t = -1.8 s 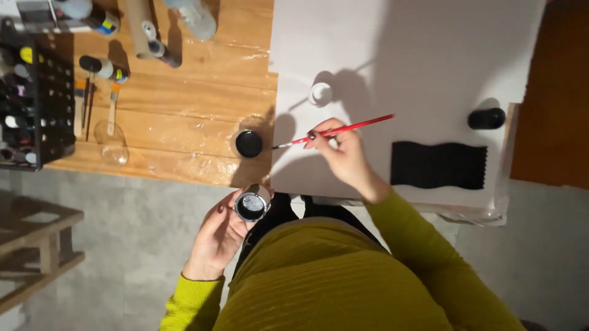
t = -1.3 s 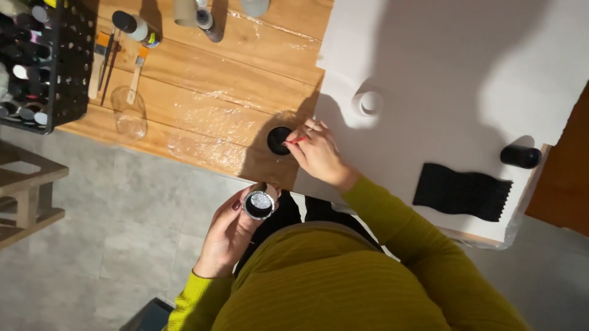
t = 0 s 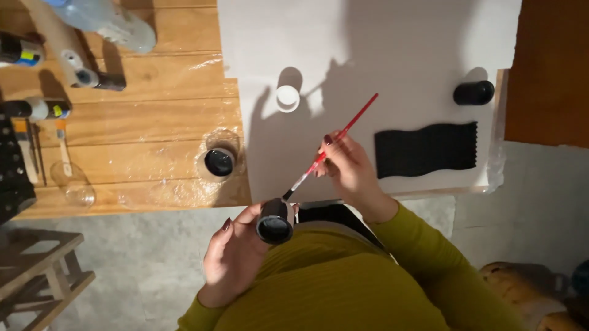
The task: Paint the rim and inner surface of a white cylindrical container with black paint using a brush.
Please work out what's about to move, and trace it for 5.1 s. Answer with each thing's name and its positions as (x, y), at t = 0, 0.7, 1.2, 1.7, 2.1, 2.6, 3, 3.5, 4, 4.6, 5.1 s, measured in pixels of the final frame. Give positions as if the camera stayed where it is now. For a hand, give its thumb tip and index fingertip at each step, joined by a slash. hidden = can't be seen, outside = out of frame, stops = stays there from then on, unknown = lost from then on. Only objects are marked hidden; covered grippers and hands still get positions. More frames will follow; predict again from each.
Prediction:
red-handled paintbrush: (331, 145) (339, 144) (341, 146) (341, 153) (344, 154) (347, 150) (348, 159) (347, 157) (346, 147) (353, 142) (348, 153)
small black-painted cylindrical container: (275, 222) (286, 212) (282, 214) (283, 216) (283, 214) (282, 215) (282, 214) (282, 218) (283, 219) (283, 222) (283, 217)
left hand: (229, 222)/(272, 205) (243, 209)/(284, 193) (237, 211)/(279, 196) (239, 212)/(280, 197) (239, 210)/(280, 197) (236, 210)/(276, 198) (237, 210)/(277, 196) (237, 214)/(273, 201) stops
right hand: (330, 141)/(323, 151) (338, 139)/(331, 145) (341, 140)/(336, 145) (340, 148)/(335, 154) (345, 150)/(340, 157) (348, 146)/(344, 153) (343, 162)/(342, 168) (340, 160)/(339, 166) (341, 147)/(335, 157) (354, 138)/(341, 143) (340, 154)/(340, 165)

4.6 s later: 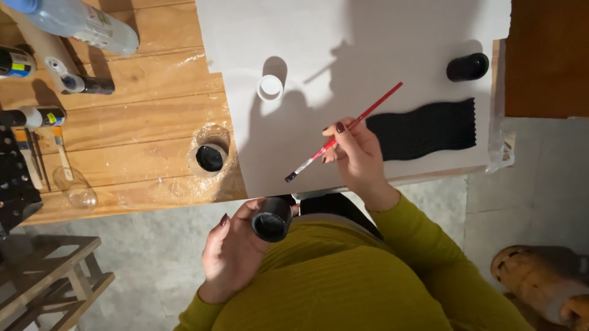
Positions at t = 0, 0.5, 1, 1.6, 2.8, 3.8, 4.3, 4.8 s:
red-handled paintbrush: (343, 132) (336, 145) (341, 144) (344, 142) (341, 156) (343, 143) (346, 138) (343, 143)
right hand: (343, 129)/(331, 134) (328, 147)/(329, 158) (332, 148)/(330, 162) (338, 144)/(335, 157) (333, 157)/(329, 170) (338, 137)/(331, 149) (344, 129)/(335, 141) (340, 136)/(333, 147)

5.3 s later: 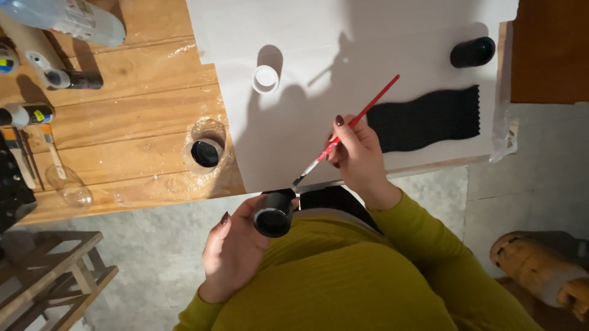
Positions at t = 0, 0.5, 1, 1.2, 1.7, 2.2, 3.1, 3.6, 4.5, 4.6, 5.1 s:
red-handled paintbrush: (346, 131) (332, 141) (332, 137) (328, 141) (326, 128) (315, 116) outside outside (265, 323) (264, 329) outside
small black-painted cylindrical container: (273, 215) (274, 212) (274, 212) (275, 211) (279, 215) (280, 217) (167, 295) (130, 306) (205, 217) (198, 225) (198, 230)
left hand: (227, 215)/(273, 195) (232, 216)/(270, 191) (232, 217)/(271, 191) (234, 215)/(270, 190) (238, 222)/(276, 195) (239, 224)/(274, 194) (46, 322)/(160, 288) outside/(119, 294) (133, 235)/(184, 211) (134, 241)/(180, 226) (134, 248)/(182, 221)
right hand: (342, 120)/(340, 140) (330, 130)/(327, 147) (327, 129)/(323, 144) (321, 132)/(319, 147) (319, 119)/(319, 137) (301, 121)/(302, 135) (332, 324)/outside outside (221, 306)/(194, 327) (222, 312)/outside (231, 318)/outside

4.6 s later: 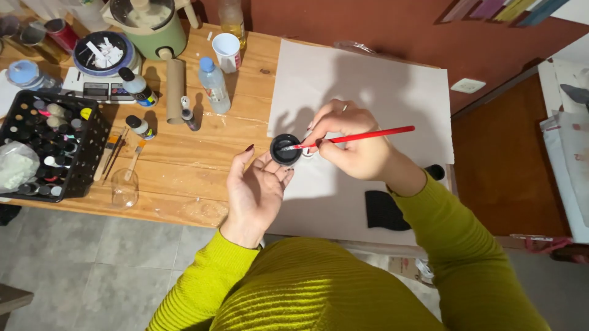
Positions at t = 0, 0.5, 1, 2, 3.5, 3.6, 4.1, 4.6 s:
red-handled paintbrush: (346, 139) (357, 136) (340, 151) (256, 178) (314, 208) stops
small black-painted cylindrical container: (285, 150) (284, 153) (289, 154) (194, 169) (242, 150) (243, 148) (246, 148) (250, 146)
left hand: (249, 149)/(273, 151) (248, 152)/(276, 148) (252, 153)/(284, 150) (143, 188)/(191, 168) (177, 158)/(233, 149) (178, 157)/(233, 150) (182, 155)/(236, 149) (186, 155)/(239, 148)
right hand: (323, 142)/(313, 145) (327, 145)/(320, 148) (311, 154)/(312, 155) (250, 183)/(250, 182) (317, 210)/(310, 203) (318, 207)/(309, 203) (321, 210)/(313, 204) (323, 212)/(313, 205)

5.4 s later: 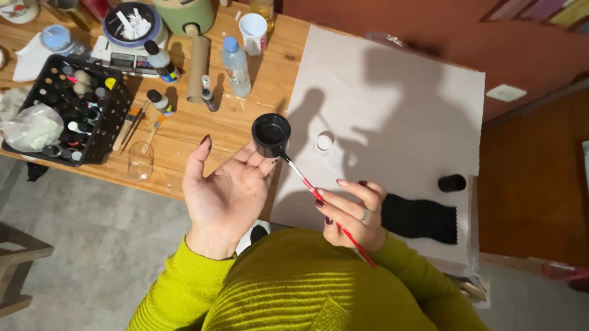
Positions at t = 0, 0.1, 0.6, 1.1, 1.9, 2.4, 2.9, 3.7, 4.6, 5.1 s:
red-handled paintbrush: (329, 210) (330, 213) (333, 210) (336, 208) (334, 211) (353, 207) (369, 214) (379, 199) (383, 170) (347, 217)
small black-painted cylindrical container: (271, 134) (271, 135) (271, 134) (272, 134) (274, 135) (273, 137) (281, 143) stops
left hand: (205, 137)/(259, 134) (206, 138)/(262, 135) (207, 137)/(263, 134) (205, 136)/(264, 133) (208, 136)/(263, 136) (207, 139)/(265, 134) (217, 144)/(272, 139) stops
right hand: (329, 213)/(319, 205) (332, 212)/(322, 206) (335, 211)/(324, 204) (336, 212)/(326, 203) (335, 212)/(326, 205) (348, 211)/(346, 206) (340, 200)/(343, 194) (357, 191)/(355, 192) (376, 169)/(369, 168) (342, 206)/(339, 205)

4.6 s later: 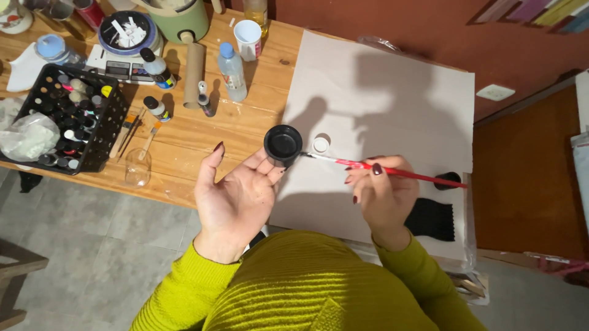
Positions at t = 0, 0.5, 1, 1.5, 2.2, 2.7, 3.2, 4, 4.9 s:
red-handled paintbrush: (383, 169) (348, 216) (351, 217) (348, 228) (352, 228) (406, 210) (407, 206) (435, 196) (455, 197)
small black-painted cylindrical container: (283, 145) (285, 143) (285, 144) (286, 145) (290, 145) (296, 142) (390, 163) (416, 163) (423, 150)
left hand: (219, 144)/(274, 140) (219, 142)/(276, 142) (219, 141)/(276, 142) (219, 143)/(273, 142) (221, 144)/(277, 142) (228, 143)/(279, 141) (325, 167)/(345, 171) (389, 161)/(394, 171) (393, 154)/(384, 143)
right hand: (376, 168)/(369, 167) (344, 205)/(341, 204) (347, 207)/(344, 203) (339, 213)/(333, 211) (345, 223)/(339, 215) (388, 202)/(382, 198) (392, 202)/(386, 193) (427, 189)/(425, 185) (447, 192)/(444, 186)

